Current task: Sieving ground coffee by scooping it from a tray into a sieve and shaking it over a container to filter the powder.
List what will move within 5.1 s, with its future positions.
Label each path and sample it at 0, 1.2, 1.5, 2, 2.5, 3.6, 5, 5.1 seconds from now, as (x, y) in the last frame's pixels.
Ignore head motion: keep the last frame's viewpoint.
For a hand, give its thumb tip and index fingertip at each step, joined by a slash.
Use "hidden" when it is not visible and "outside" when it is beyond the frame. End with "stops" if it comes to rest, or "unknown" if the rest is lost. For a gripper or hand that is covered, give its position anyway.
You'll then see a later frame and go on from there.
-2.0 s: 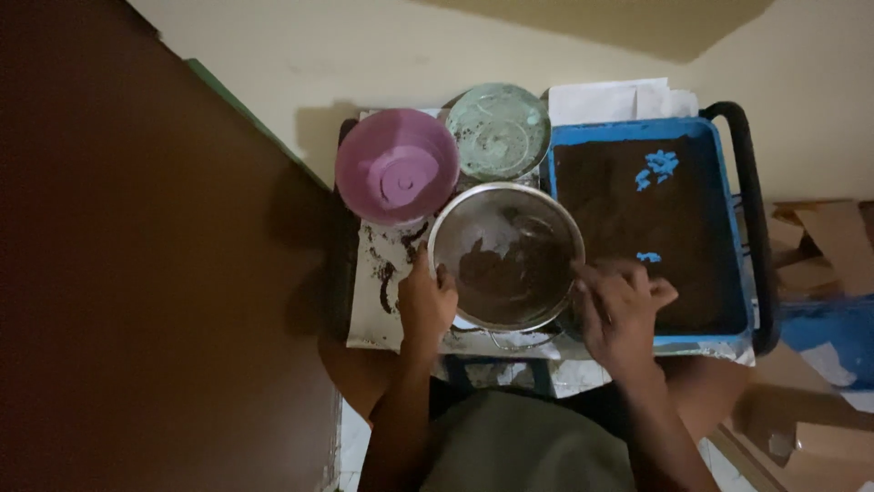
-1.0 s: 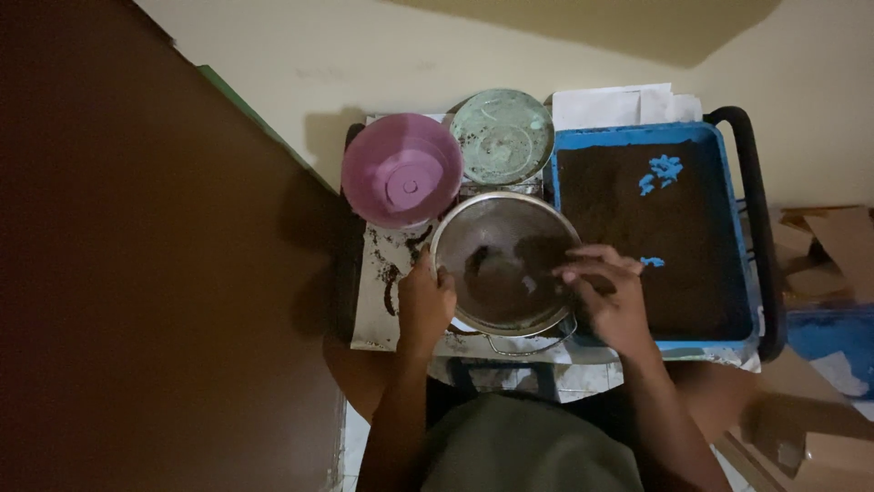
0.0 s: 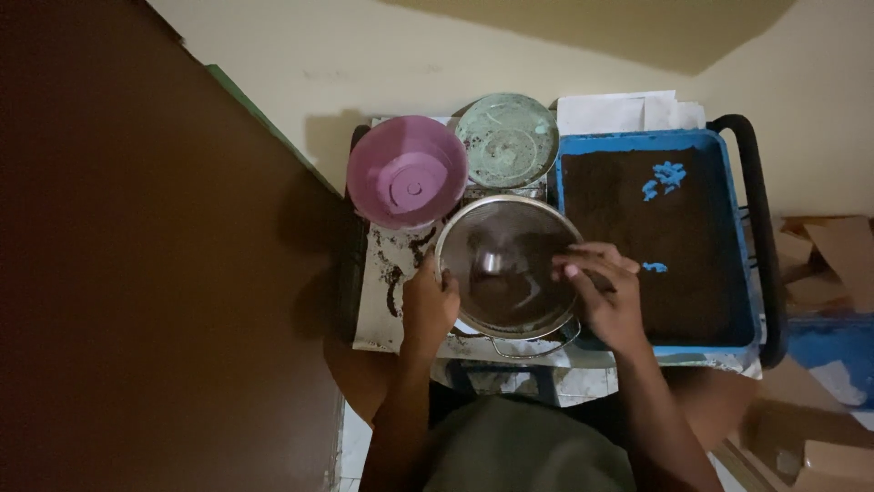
metal spoon with wooden handle: (541, 265) (539, 259) (542, 271) (569, 275) (561, 276) (547, 289) (536, 296) (543, 279)
right hand: (565, 268)/(554, 263) (558, 271)/(547, 260) (563, 279)/(552, 271) (587, 287)/(573, 278) (580, 287)/(566, 277) (568, 306)/(551, 296) (555, 310)/(537, 305) (567, 302)/(545, 293)

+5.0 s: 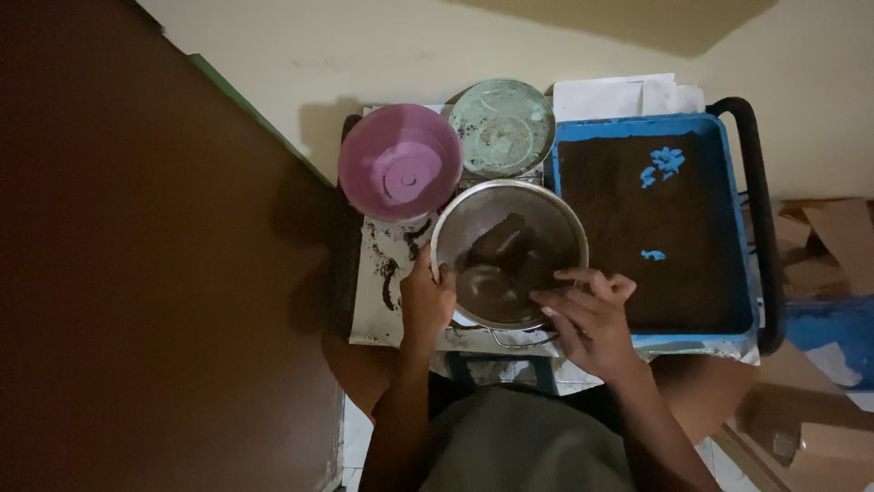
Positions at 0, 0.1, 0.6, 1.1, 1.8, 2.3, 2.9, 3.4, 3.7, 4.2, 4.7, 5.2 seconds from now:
metal spoon with wooden handle: (533, 287) (540, 270) (534, 284) (527, 284) (530, 285) (540, 274) (551, 256) (552, 244) (544, 252) (545, 258) (570, 263) (562, 262)
right hand: (553, 301)/(535, 296) (564, 293)/(542, 283) (551, 296)/(534, 289) (550, 299)/(531, 290) (552, 296)/(534, 289) (553, 300)/(541, 285) (569, 271)/(550, 253) (563, 261)/(553, 250) (557, 263)/(546, 250) (561, 269)/(550, 258) (583, 274)/(574, 262) (582, 280)/(571, 267)

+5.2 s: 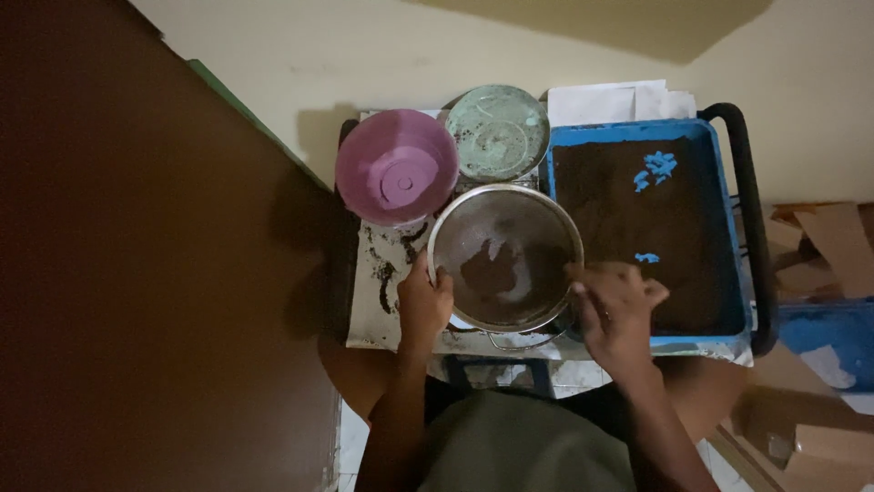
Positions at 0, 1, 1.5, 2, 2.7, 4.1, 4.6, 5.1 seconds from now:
metal spoon with wooden handle: (560, 265) (541, 272) (543, 289) (534, 286) (533, 280) (554, 264) stops
left hand: (443, 270)/(430, 246) (443, 271)/(431, 247) (442, 270)/(429, 245) (441, 269)/(431, 243) (444, 268)/(431, 243) (470, 279)/(430, 253) (455, 277)/(427, 247) (453, 281)/(436, 260)
right hand: (580, 282)/(568, 270) (562, 296)/(547, 282) (562, 304)/(546, 296) (555, 296)/(536, 286) (550, 295)/(536, 286) (569, 269)/(557, 263) (568, 276)/(559, 265) (575, 273)/(563, 260)

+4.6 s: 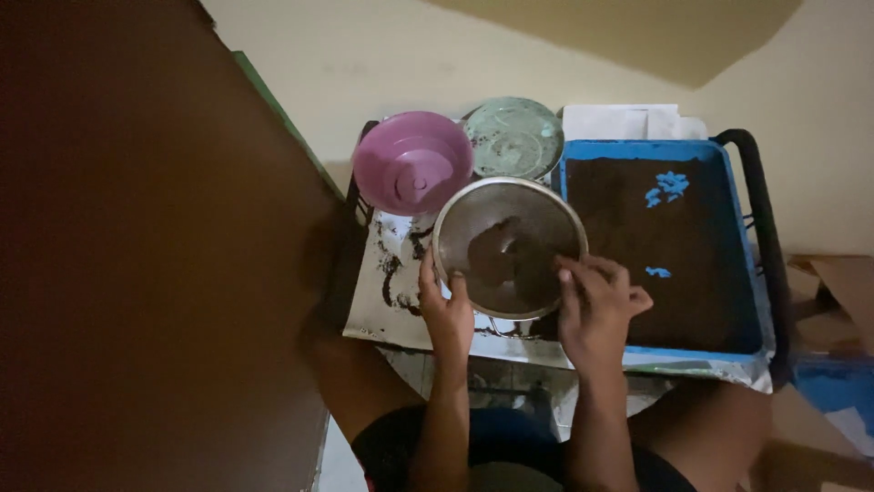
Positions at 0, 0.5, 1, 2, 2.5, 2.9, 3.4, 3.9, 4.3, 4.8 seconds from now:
metal spoon with wooden handle: (553, 261) (552, 263) (555, 261) (550, 268) (547, 271) (548, 263) (544, 270) (544, 270) (558, 266) (568, 280)
left hand: (457, 271)/(431, 242) (455, 275)/(440, 256) (450, 278)/(437, 254) (446, 278)/(434, 255) (447, 279)/(433, 256) (447, 278)/(435, 253) (446, 282)/(434, 256) (448, 280)/(438, 255) (449, 282)/(436, 260) (450, 282)/(444, 262)
right hand: (567, 269)/(559, 259) (574, 268)/(563, 255) (572, 269)/(562, 252) (571, 276)/(562, 265) (574, 276)/(561, 263) (568, 277)/(556, 263) (568, 279)/(558, 267) (563, 278)/(553, 272) (581, 276)/(569, 269) (591, 290)/(582, 284)

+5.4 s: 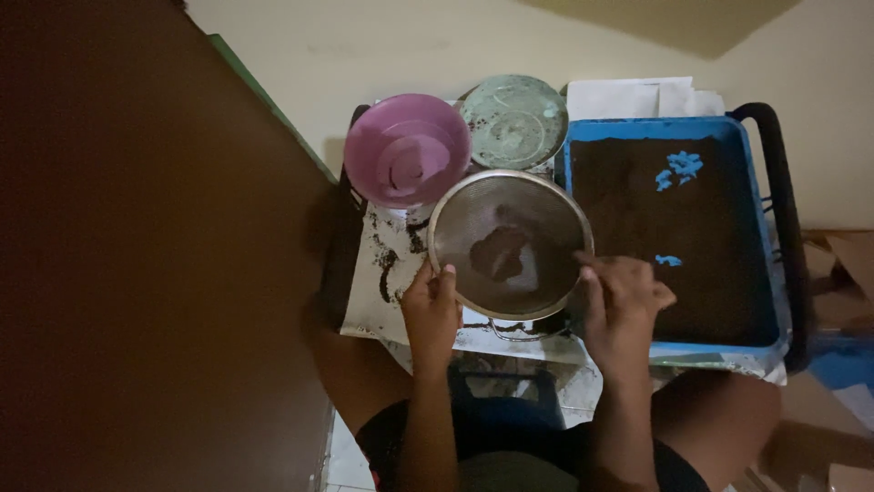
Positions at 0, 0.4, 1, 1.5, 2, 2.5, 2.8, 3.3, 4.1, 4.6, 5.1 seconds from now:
metal spoon with wooden handle: (571, 253) (560, 261) (541, 271) (547, 257) (570, 247) (561, 250) (550, 252) (570, 245) (536, 267) (580, 247) (567, 246)
right hand: (588, 269)/(578, 259) (576, 272)/(564, 265) (566, 275)/(553, 268) (571, 267)/(559, 259) (584, 260)/(577, 243) (574, 265)/(566, 251) (568, 267)/(560, 258) (580, 261)/(571, 244) (563, 270)/(548, 268) (594, 260)/(589, 247) (581, 262)/(574, 251)

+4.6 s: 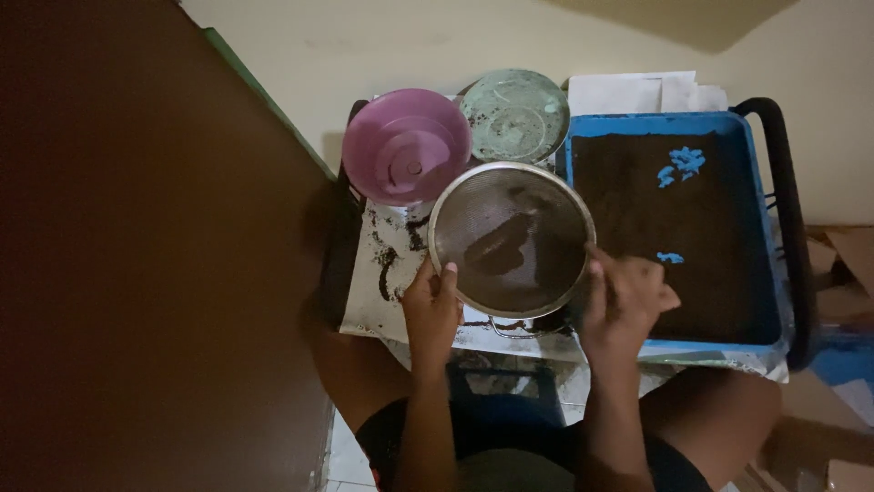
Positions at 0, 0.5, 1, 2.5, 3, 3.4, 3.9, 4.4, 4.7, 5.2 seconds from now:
metal spoon with wooden handle: (579, 246) (567, 245) (551, 252) (553, 259) (549, 264) (582, 250) (571, 252) (557, 261) (551, 260) (548, 257)
right hand: (593, 259)/(589, 246) (581, 261)/(573, 250) (566, 262)/(557, 252) (578, 268)/(565, 262) (570, 269)/(560, 264) (593, 263)/(582, 247) (586, 264)/(574, 250) (574, 262)/(561, 259) stops

